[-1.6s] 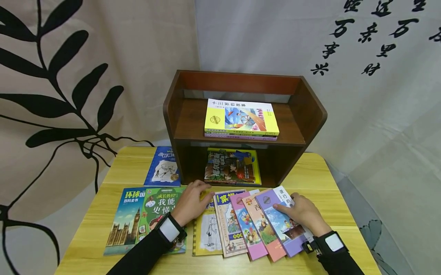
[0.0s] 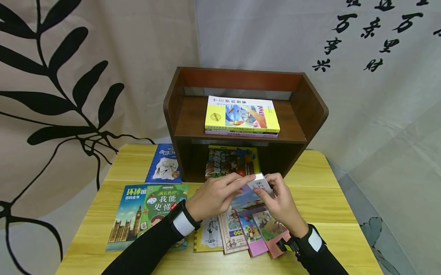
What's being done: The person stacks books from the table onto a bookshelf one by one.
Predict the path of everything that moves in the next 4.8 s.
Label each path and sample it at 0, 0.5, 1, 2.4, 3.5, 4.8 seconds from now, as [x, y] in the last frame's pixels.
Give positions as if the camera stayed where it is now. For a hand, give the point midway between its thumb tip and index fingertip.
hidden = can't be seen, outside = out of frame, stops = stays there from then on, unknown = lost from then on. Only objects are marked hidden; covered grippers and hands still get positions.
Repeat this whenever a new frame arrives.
purple and white book with sky illustration: [248, 196] [242, 174] [238, 170] [244, 139] [244, 126] [242, 114]
left hand: [248, 185] [221, 161] [208, 154] [215, 140] [220, 133] [222, 121]
right hand: [261, 187] [282, 179] [264, 185] [277, 146] [274, 136] [270, 124]

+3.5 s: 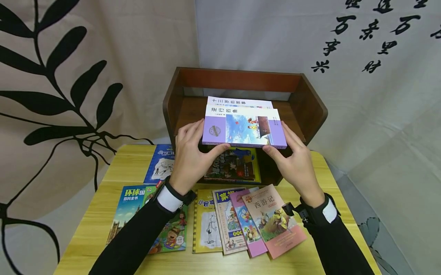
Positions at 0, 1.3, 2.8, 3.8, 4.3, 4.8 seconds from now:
purple and white book with sky illustration: [244, 127] [242, 114] [242, 111] stops
left hand: [219, 133] [222, 122] [221, 120] [210, 147] [179, 182] [150, 198]
right hand: [274, 136] [270, 125] [270, 122] [284, 150] [270, 181] [266, 192]

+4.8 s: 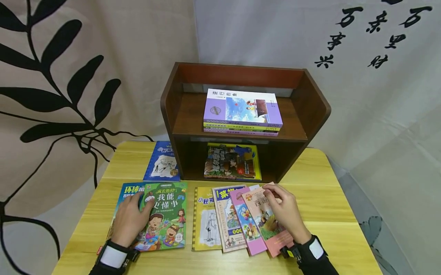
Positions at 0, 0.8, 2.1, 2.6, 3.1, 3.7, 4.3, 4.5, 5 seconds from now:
green cartoon children's book: [162, 215] [164, 215] [216, 185] [226, 189] [235, 190] [228, 175] [227, 182] [230, 177] [232, 174]
left hand: [149, 196] [153, 196] [200, 174] [205, 165] [216, 172] [201, 166] [203, 176] [210, 177] [214, 175]
right hand: [266, 191] [266, 193] [238, 182] [250, 185] [255, 187] [271, 180] [254, 194] [258, 188] [257, 182]

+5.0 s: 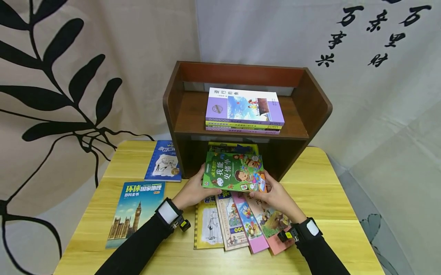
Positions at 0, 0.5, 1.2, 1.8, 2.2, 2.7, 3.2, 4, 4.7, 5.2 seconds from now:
green cartoon children's book: [234, 172] [234, 174] [234, 172] [233, 165] [234, 163] [233, 160] stops
right hand: [258, 180] [256, 184] [256, 183] [256, 177] [255, 174] [254, 171] [253, 169] [254, 168] [263, 172] [272, 178]

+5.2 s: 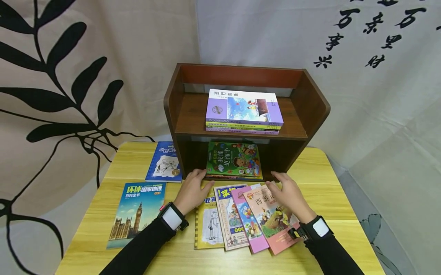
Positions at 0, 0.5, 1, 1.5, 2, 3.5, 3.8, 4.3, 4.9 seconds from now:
salmon-pink Journey to the West book: [272, 218] [273, 217] [272, 221] [270, 195] [249, 191] [233, 172] [236, 168] [243, 166] [246, 135]
left hand: [211, 176] [217, 188] [219, 191] [225, 180] [242, 184] [207, 168] [206, 163] [215, 171] [218, 141]
right hand: [272, 178] [275, 190] [274, 194] [278, 173] [262, 179] [260, 185] [265, 183] [271, 181] [279, 151]

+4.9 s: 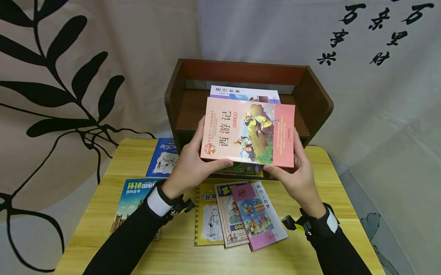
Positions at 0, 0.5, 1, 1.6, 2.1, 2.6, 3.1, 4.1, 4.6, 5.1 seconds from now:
salmon-pink Journey to the West book: [248, 132] [248, 121] [248, 117] [247, 110] [247, 106] [246, 103] [246, 101] stops
left hand: [220, 138] [225, 123] [224, 123] [224, 116] [224, 111] [225, 108] [224, 106] [216, 116] [206, 163] [181, 181]
right hand: [281, 148] [282, 130] [279, 129] [275, 122] [274, 117] [273, 114] [273, 111] [295, 122] [261, 175] [251, 193]

